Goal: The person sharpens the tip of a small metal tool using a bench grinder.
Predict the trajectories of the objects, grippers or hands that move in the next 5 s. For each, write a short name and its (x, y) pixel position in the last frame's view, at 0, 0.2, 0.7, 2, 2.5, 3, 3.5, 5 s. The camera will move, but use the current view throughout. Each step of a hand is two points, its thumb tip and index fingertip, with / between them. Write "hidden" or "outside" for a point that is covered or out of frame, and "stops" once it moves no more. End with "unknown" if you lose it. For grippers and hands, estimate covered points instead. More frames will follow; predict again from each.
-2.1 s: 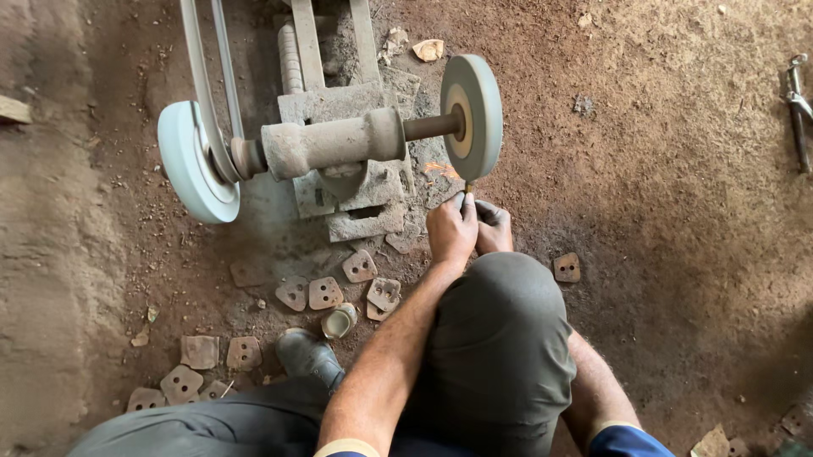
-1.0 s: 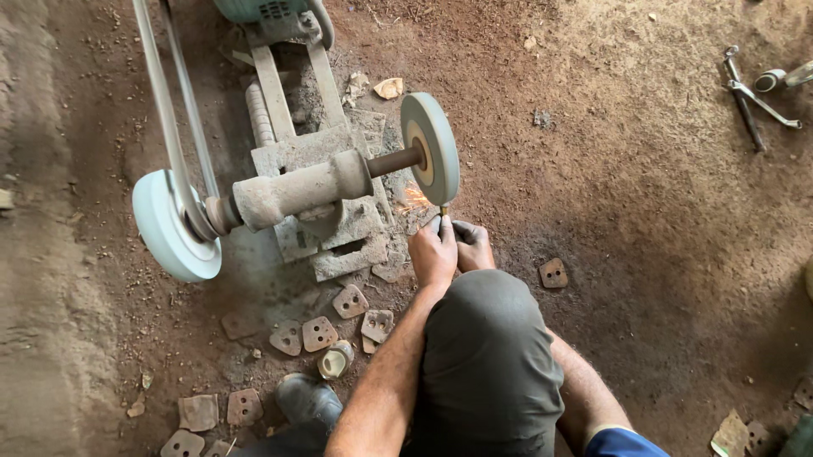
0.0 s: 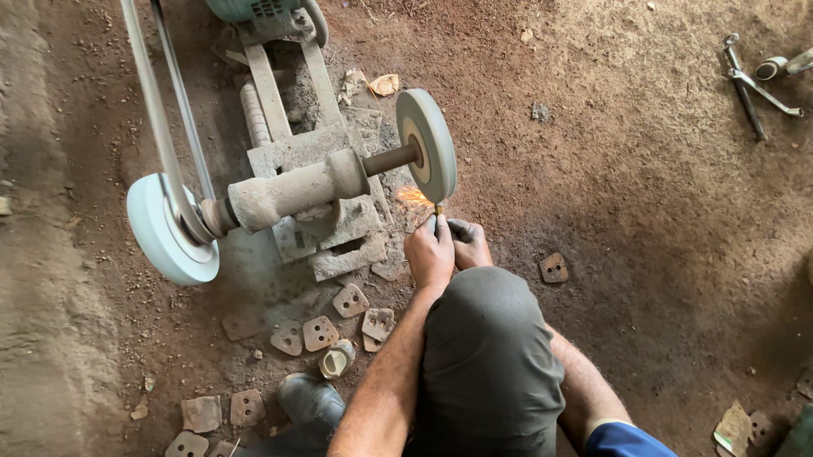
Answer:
small yellowish metal tool bit: (438, 211) (438, 211) (440, 211) (444, 209) (445, 207) (444, 208) (442, 210) (452, 234)
left hand: (442, 214)/(444, 227) (443, 214)/(444, 227) (447, 213)/(447, 225) (452, 211)/(451, 224) (453, 210)/(453, 222) (451, 212)/(450, 224) (451, 212)/(450, 224) (452, 240)/(449, 223)
right hand: (438, 232)/(434, 228) (437, 233)/(435, 229) (439, 233)/(436, 230) (443, 228)/(440, 228) (446, 228)/(440, 223) (445, 227)/(440, 223) (443, 229)/(439, 228) (458, 242)/(448, 229)

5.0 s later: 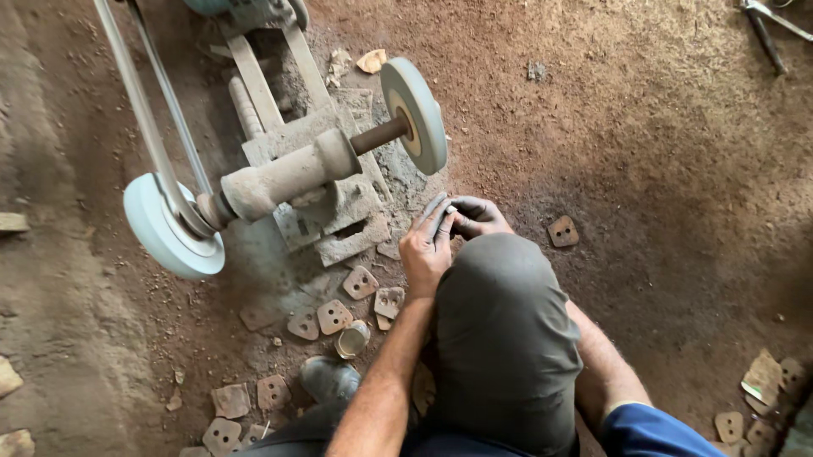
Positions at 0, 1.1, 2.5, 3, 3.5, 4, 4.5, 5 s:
small yellowish metal tool bit: (451, 211) hidden hidden (241, 297) (250, 312) (241, 308) (259, 311) hidden
left hand: (450, 216)/(446, 200) (374, 311)/(351, 320) (297, 338)/(288, 344) (227, 314)/(242, 309) (234, 331)/(231, 308) (229, 331)/(227, 314) (246, 335)/(238, 327) (283, 337)/(270, 343)

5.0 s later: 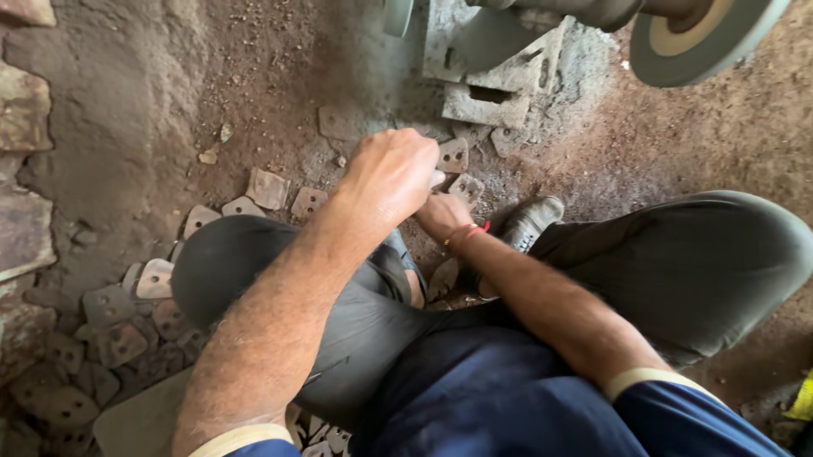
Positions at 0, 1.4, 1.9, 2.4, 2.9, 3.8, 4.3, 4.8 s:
small yellowish metal tool bit: hidden (433, 92) (416, 63) (415, 60) (409, 56) stops
left hand: (436, 175)/(415, 170) (432, 96)/(420, 109) (415, 64)/(414, 83) (416, 64)/(423, 83) (412, 61)/(419, 82) stops
right hand: (423, 207)/(424, 209) (439, 120)/(431, 110) (418, 92)/(408, 87) stops

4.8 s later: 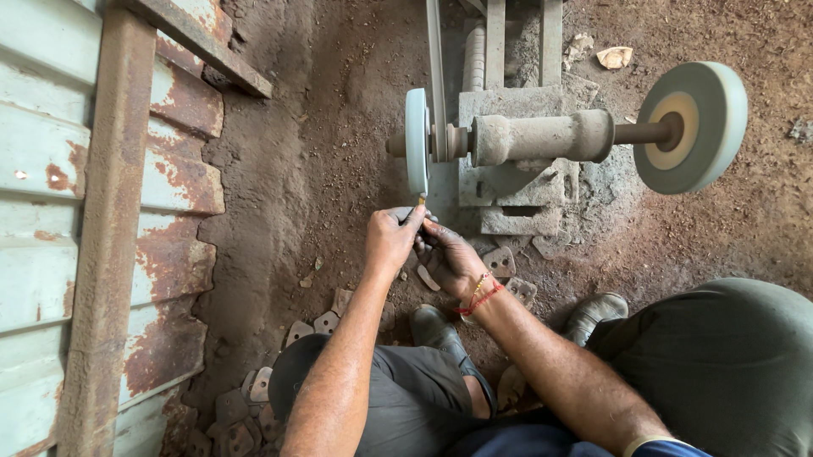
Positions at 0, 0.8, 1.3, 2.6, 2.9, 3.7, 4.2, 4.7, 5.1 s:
small yellowish metal tool bit: (422, 202) (421, 202) (420, 202) (422, 201) (421, 200) (420, 220) (421, 212) (418, 204) (421, 204)
left hand: (423, 206)/(429, 216) (424, 206)/(431, 218) (423, 206)/(430, 217) (424, 205)/(432, 216) (424, 205)/(431, 215) (414, 221)/(425, 216) (417, 214)/(423, 215) stops
right hand: (429, 222)/(422, 221) (430, 222)/(422, 220) (430, 222)/(422, 220) (430, 220)/(423, 218) (431, 220)/(422, 218) (419, 237)/(425, 227) (423, 230)/(420, 222) stops

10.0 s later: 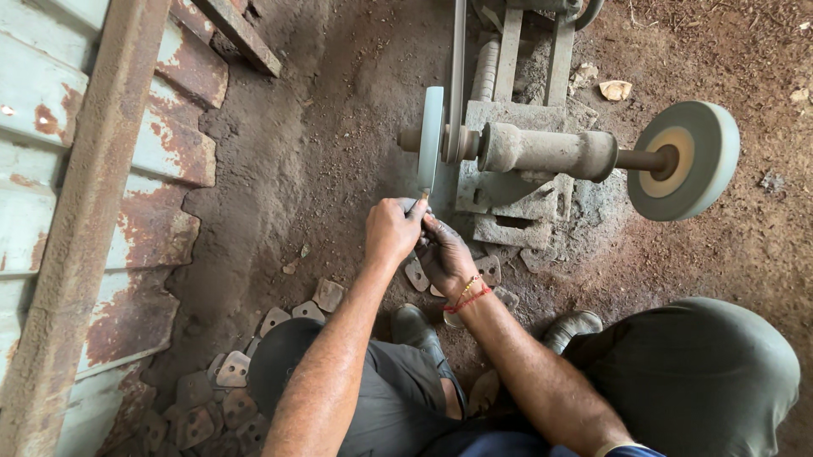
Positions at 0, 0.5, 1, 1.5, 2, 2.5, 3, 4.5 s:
small yellowish metal tool bit: (424, 198) (423, 197) (424, 197) (423, 198) hidden hidden hidden (445, 218)
left hand: (425, 200)/(422, 213) (425, 199)/(419, 215) (425, 200)/(421, 217) (424, 203)/(421, 217) (433, 239)/(412, 246) (458, 272)/(438, 265) (462, 273)/(441, 264) (449, 224)/(438, 228)
right hand: (430, 217)/(425, 215) (430, 217)/(424, 216) (431, 218)/(426, 217) (430, 215)/(425, 215) (437, 260)/(439, 260) (454, 308)/(455, 312) (462, 302)/(468, 305) (440, 237)/(439, 227)

